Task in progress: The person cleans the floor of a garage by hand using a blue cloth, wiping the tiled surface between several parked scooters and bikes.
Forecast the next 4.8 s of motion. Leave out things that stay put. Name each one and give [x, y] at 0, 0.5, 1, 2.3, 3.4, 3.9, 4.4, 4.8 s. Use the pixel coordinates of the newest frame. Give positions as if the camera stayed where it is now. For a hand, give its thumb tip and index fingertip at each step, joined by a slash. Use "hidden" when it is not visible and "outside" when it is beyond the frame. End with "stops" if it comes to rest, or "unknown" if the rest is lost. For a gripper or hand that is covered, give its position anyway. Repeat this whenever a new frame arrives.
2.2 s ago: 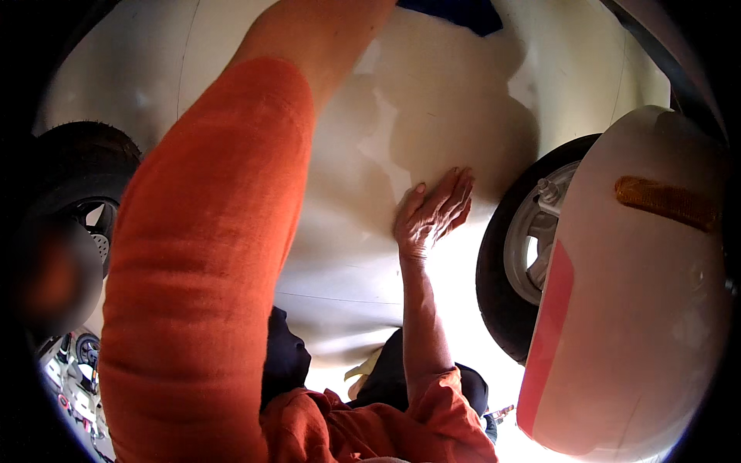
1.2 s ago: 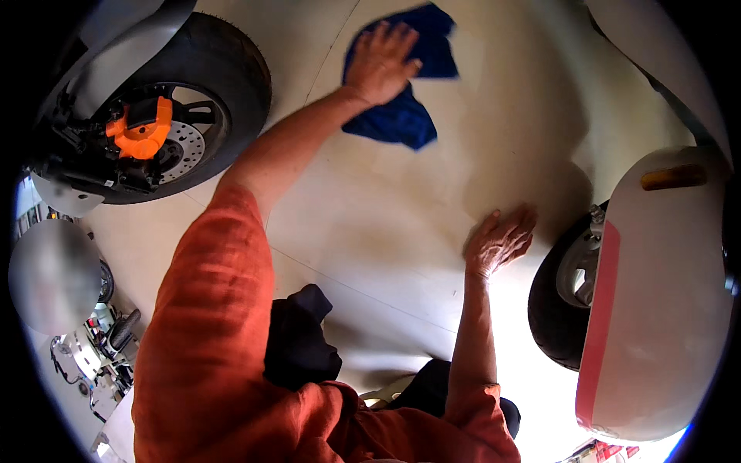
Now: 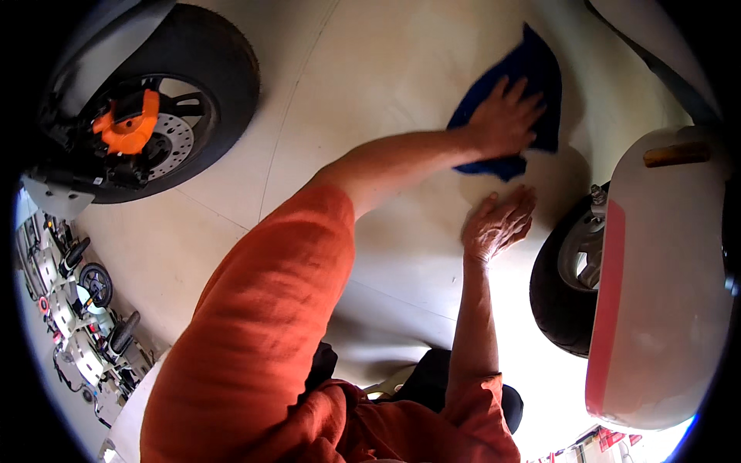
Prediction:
blue cloth: [512, 106] [332, 76] [304, 155] [337, 154] [450, 157] [384, 178] [392, 192] [488, 121]
left hand: [534, 134]/[544, 106] [348, 58]/[334, 30] [315, 169]/[308, 134] [337, 165]/[347, 132] [454, 178]/[476, 154] [411, 206]/[421, 177] [351, 161]/[342, 127] [349, 170]/[336, 135]
right hand: [497, 194]/[528, 188] [501, 193]/[530, 186] [499, 194]/[529, 187] [504, 193]/[532, 187] [496, 190]/[527, 184] [498, 178]/[530, 173] [383, 201]/[420, 174] [493, 118]/[512, 112]

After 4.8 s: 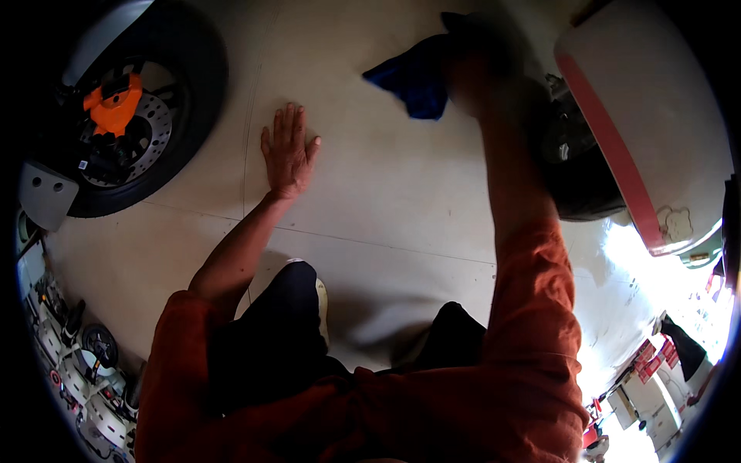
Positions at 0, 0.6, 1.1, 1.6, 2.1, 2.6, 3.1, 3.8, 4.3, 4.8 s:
blue cloth: [438, 67] [433, 132] [439, 49] [381, 105] [463, 152] [413, 129] [482, 176] [485, 191] [366, 174] [361, 146]
left hand: [319, 138]/[301, 108] [322, 136]/[305, 107] [322, 140]/[304, 110] [318, 134]/[307, 106] [321, 134]/[308, 106] [318, 134]/[305, 105] [321, 130]/[310, 104] [293, 118]/[291, 98] [339, 148]/[333, 126] [273, 126]/[272, 111]
right hand: [441, 62]/[457, 54] [431, 147]/[461, 117] [420, 35]/[456, 25] [372, 131]/[387, 95] [451, 131]/[490, 136] [416, 138]/[444, 113] [470, 175]/[504, 180] [489, 198]/[519, 194] [350, 194]/[352, 172] [431, 157]/[410, 138]

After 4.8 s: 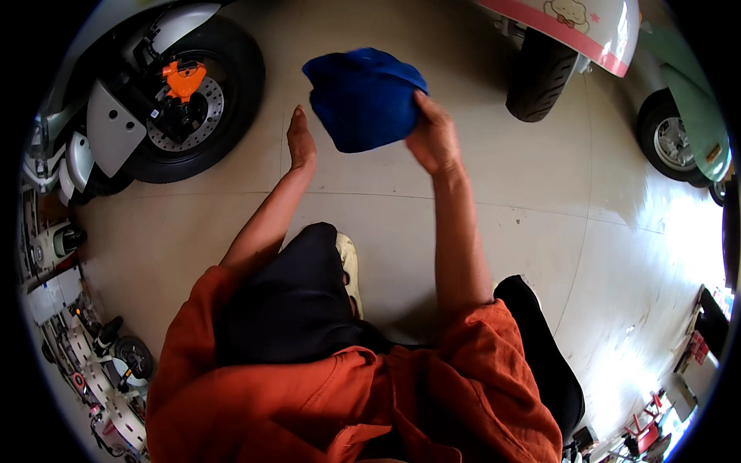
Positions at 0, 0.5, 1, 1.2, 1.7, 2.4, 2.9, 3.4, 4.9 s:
blue cloth: [365, 98] [387, 124] [413, 152] [351, 103] [310, 62] [313, 99] [318, 151] [332, 152] [312, 153]
left hand: [302, 112]/[300, 106] [401, 127]/[398, 102] [426, 171]/[431, 139] [359, 102]/[346, 81] [322, 42]/[299, 38] [326, 96]/[310, 83] [330, 153]/[312, 129] [347, 152]/[329, 126] [324, 151]/[309, 144]
right hand: [417, 95]/[401, 91] [478, 148]/[494, 136] stops

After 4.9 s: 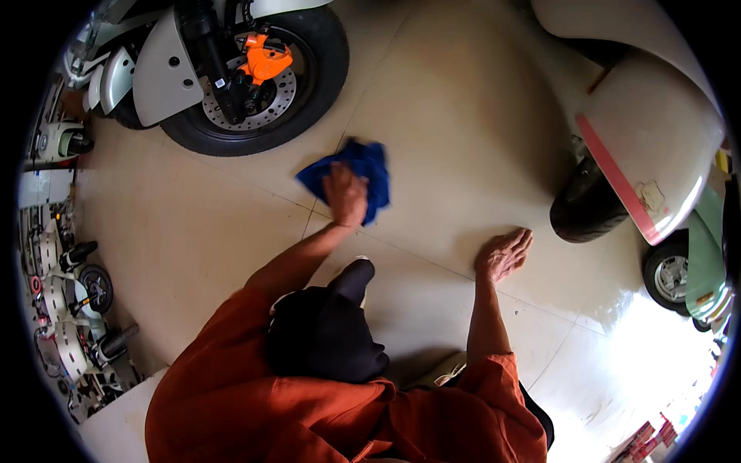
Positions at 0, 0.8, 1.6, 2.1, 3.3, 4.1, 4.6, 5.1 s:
blue cloth: [350, 179] [413, 161] [451, 205] [423, 176] [586, 218] [597, 220] [597, 150] [588, 209]
left hand: [362, 182]/[350, 170] [399, 125]/[429, 147] [482, 170]/[448, 161] [446, 119]/[391, 121] [518, 237]/[515, 199] [524, 273]/[527, 214] [520, 281]/[527, 223] [521, 285]/[523, 224]
right hand: [505, 235]/[525, 228] [526, 242]/[532, 238] [480, 196]/[484, 153] [436, 168]/[440, 148] [601, 225]/[607, 220] [585, 221]/[599, 207] [585, 142]/[593, 129] [576, 219]/[581, 202]

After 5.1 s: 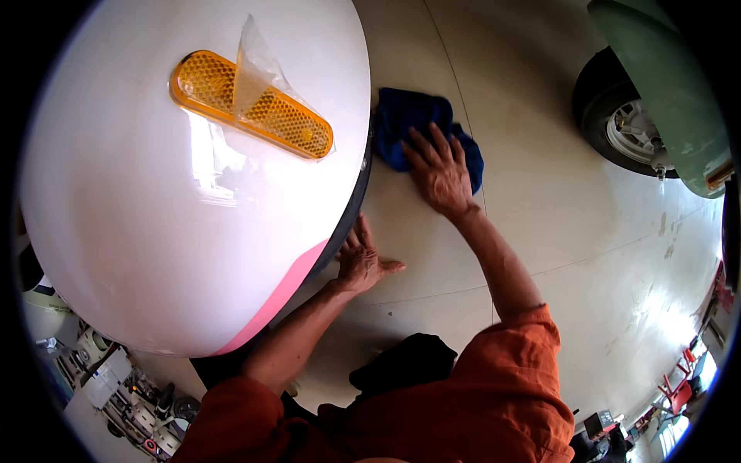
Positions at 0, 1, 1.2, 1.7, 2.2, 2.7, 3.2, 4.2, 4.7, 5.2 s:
blue cloth: [426, 137] [496, 122] [455, 148] [531, 77] [411, 55] [559, 145] [478, 116] [494, 156] [304, 233] [324, 196]
left hand: [404, 271]/[356, 217] [402, 260]/[356, 206] [401, 258]/[355, 206] [401, 267]/[359, 213] [395, 263]/[355, 212] [395, 257]/[351, 205] [404, 258]/[358, 203] [205, 340]/[198, 321] [222, 336]/[219, 318] [214, 354]/[211, 338]
right hand: [416, 164]/[406, 139] [461, 134]/[485, 113] [439, 169]/[447, 139] [508, 68]/[528, 58] [398, 75]/[400, 49] [565, 177]/[576, 157] [432, 127]/[451, 106] [479, 159]/[504, 143] [291, 275]/[287, 249] [330, 225]/[325, 200]

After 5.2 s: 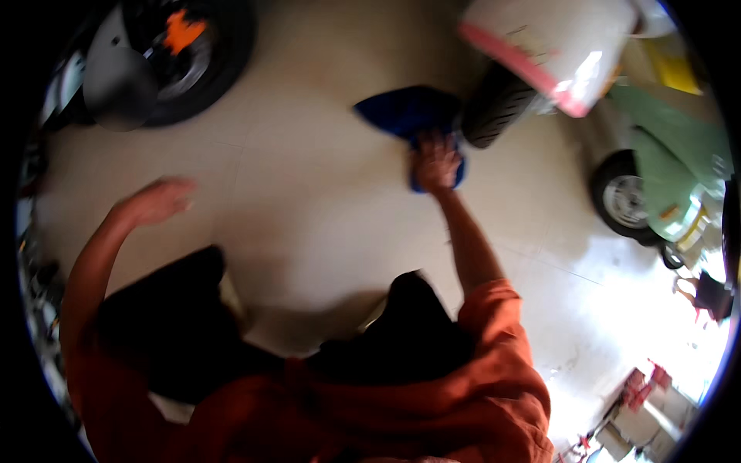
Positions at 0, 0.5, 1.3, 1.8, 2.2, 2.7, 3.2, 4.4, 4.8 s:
blue cloth: [421, 125] [411, 134] [279, 65] [321, 90] [269, 111] [294, 57] [266, 101] [446, 87] [351, 99]
left hand: [183, 211]/[190, 190] [180, 225]/[185, 208] [190, 221]/[195, 204] [176, 195]/[181, 178] [205, 172]/[205, 148] [239, 161]/[216, 133] unknown
right hand: [408, 149]/[416, 130] [385, 131]/[409, 131] [282, 20]/[287, 28] [317, 86]/[344, 63] [257, 124]/[259, 102] [279, 47]/[288, 31] [258, 103]/[259, 84] [428, 94]/[441, 80] [336, 98]/[347, 80]

